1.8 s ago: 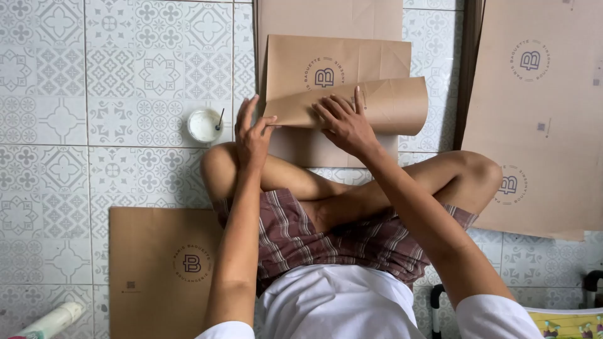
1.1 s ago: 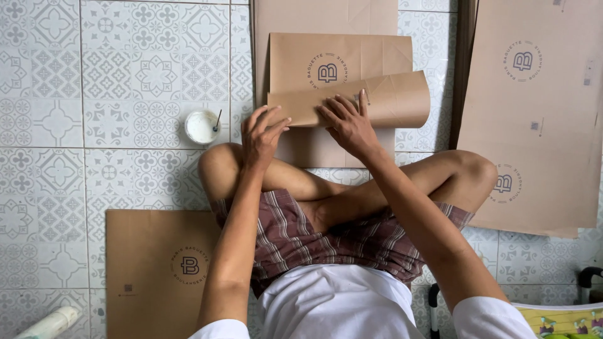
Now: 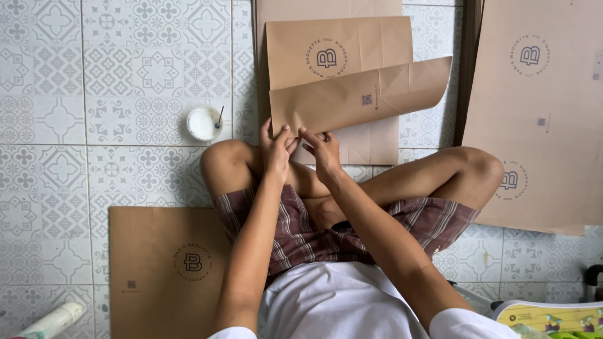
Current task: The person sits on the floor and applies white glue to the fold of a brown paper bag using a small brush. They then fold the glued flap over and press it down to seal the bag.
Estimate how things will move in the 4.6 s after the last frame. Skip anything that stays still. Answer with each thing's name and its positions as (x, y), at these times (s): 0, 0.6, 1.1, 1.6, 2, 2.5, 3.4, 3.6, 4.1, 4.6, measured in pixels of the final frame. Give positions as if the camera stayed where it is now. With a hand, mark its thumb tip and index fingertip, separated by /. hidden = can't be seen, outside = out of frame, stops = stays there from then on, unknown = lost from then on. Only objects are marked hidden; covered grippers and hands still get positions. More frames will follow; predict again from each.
brown paper bag with logo: (345, 75) (345, 74) (342, 69) (340, 70) (332, 68) (325, 65) (329, 65) stops
left hand: (288, 122)/(269, 115) (285, 123)/(279, 118) (284, 123)/(268, 120) (293, 123)/(282, 123) (287, 122)/(278, 121) (286, 125)/(277, 125) (284, 121)/(256, 106) (287, 121)/(258, 106) (290, 117)/(281, 99) (312, 118)/(294, 96)
right hand: (301, 129)/(314, 130) (309, 127)/(315, 134) (325, 119)/(330, 129) (332, 118)/(335, 128) (356, 113)/(358, 119) (388, 101)/(392, 107) (371, 114)/(377, 92) (352, 133)/(352, 106) (344, 138)/(348, 110) (322, 145)/(331, 109)

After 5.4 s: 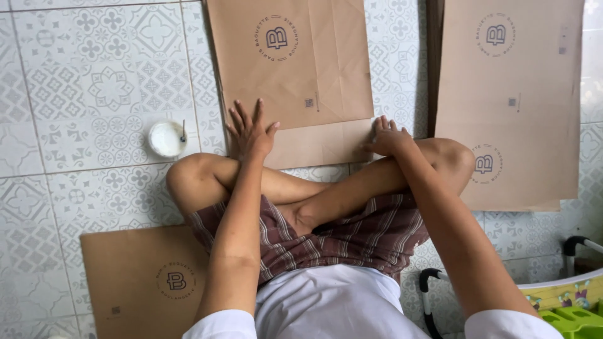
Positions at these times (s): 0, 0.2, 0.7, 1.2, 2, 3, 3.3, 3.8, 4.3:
brown paper bag with logo: (292, 62) (293, 63) (295, 62) (298, 59) (296, 68) (289, 80) stops
small white glue cup: (168, 138) (168, 138) (168, 138) (168, 138) (168, 138) (168, 138) (166, 139) (182, 125) (224, 121)
small glue brush: (184, 131) (184, 131) (184, 131) (184, 131) (184, 131) (184, 131) (182, 131) (196, 120) (254, 120)
left hand: (277, 122)/(258, 100) (256, 122)/(250, 98) (221, 105)/(223, 107) (207, 101)/(227, 112) (243, 135)/(242, 125) (112, 155)/(126, 149) (120, 142)/(138, 136) (158, 137)/(146, 119) (203, 141)/(187, 111)
right hand: (358, 147)/(379, 119) (375, 131)/(379, 114) (379, 113)/(378, 109) (396, 81)/(372, 96) (373, 126)/(365, 106) (215, 138)/(222, 129) (176, 133)/(195, 116) (181, 121)/(185, 106) (250, 118)/(253, 115)

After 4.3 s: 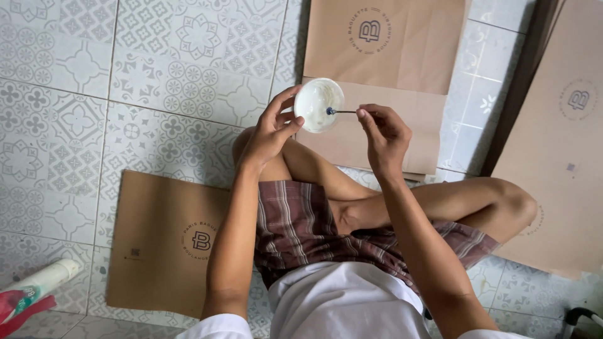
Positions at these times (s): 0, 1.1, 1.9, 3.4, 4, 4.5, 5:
brown paper bag with logo: (377, 83) (377, 83) (377, 83) (381, 83) (381, 66) (378, 66) (393, 70)
small white glue cup: (318, 105) (335, 124) (298, 100) (218, 109) stops
small glue brush: (343, 112) (346, 118) (338, 114) (402, 124) (415, 128) (402, 132) (412, 124)
left hand: (303, 118)/(296, 86) (327, 144)/(318, 107) (280, 113)/(271, 87) (341, 154)/(361, 126) (350, 107)/(342, 88) (323, 95)/(301, 76) (334, 89)/(323, 86)
right hand: (359, 111)/(361, 109) (353, 127)/(358, 135) (355, 121)/(360, 131) (419, 138)/(410, 131) (431, 138)/(421, 142) (415, 140)/(409, 147) (425, 132)/(417, 135)

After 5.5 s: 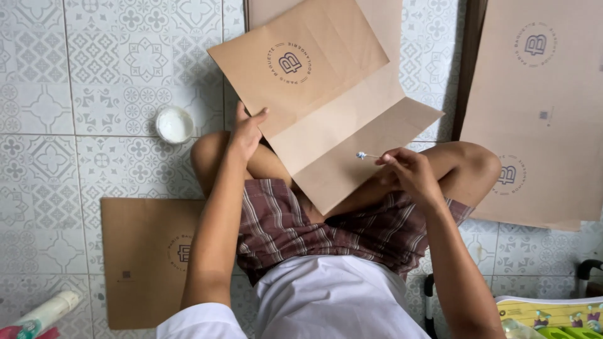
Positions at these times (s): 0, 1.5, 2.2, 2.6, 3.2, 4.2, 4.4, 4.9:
brown paper bag with logo: (326, 98) (317, 110) stops
small glue brush: (370, 156) (330, 111) (322, 118) (321, 120) (321, 122) (298, 137) (286, 147) (280, 149)
left hand: (271, 107)/(256, 93) (264, 116)/(256, 106) (265, 118)/(261, 110) stops
right hand: (379, 157)/(378, 162) (343, 112)/(343, 111) (336, 121)/(335, 120) (335, 124)/(333, 123) (331, 127)/(332, 126) (310, 144)/(307, 142) (297, 157)/(296, 154) (291, 157)/(290, 154)

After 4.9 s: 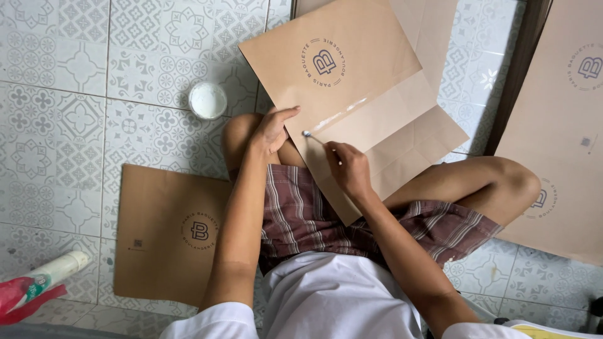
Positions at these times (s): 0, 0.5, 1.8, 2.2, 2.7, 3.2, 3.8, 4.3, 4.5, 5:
small glue brush: (316, 139) (316, 141) (312, 142) (317, 139) (316, 140) (302, 153) (313, 147) (318, 145) (320, 144) (308, 151)
right hand: (327, 149)/(325, 146) (326, 149)/(327, 149) (324, 153)/(325, 151) (329, 150)/(330, 148) (327, 151)/(328, 150) (316, 161)/(316, 159) (323, 160)/(324, 156) (328, 158)/(328, 155) (333, 156)/(331, 154) (324, 161)/(322, 160)

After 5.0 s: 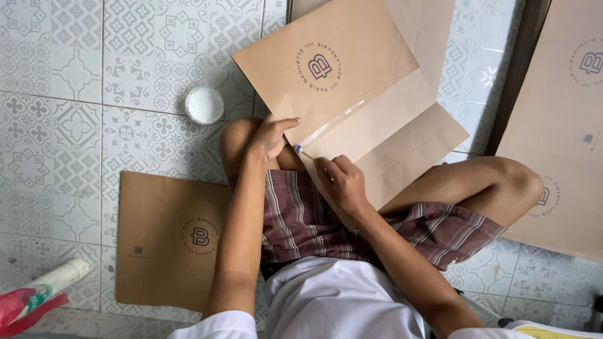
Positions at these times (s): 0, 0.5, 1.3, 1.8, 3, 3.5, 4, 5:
small glue brush: (306, 154) (306, 152) (408, 80) (423, 67) (411, 73) (424, 67) (392, 85) (416, 70)
left hand: (299, 120)/(296, 107) (302, 118)/(299, 104) (302, 110)/(289, 93) (302, 106)/(285, 90) (302, 105)/(285, 84) stops
right hand: (322, 165)/(321, 164) (322, 162)/(320, 162) (418, 89)/(419, 86) (432, 73)/(431, 73) (419, 80)/(421, 78) (433, 75)/(431, 74) (400, 94)/(397, 90) (423, 80)/(419, 77)

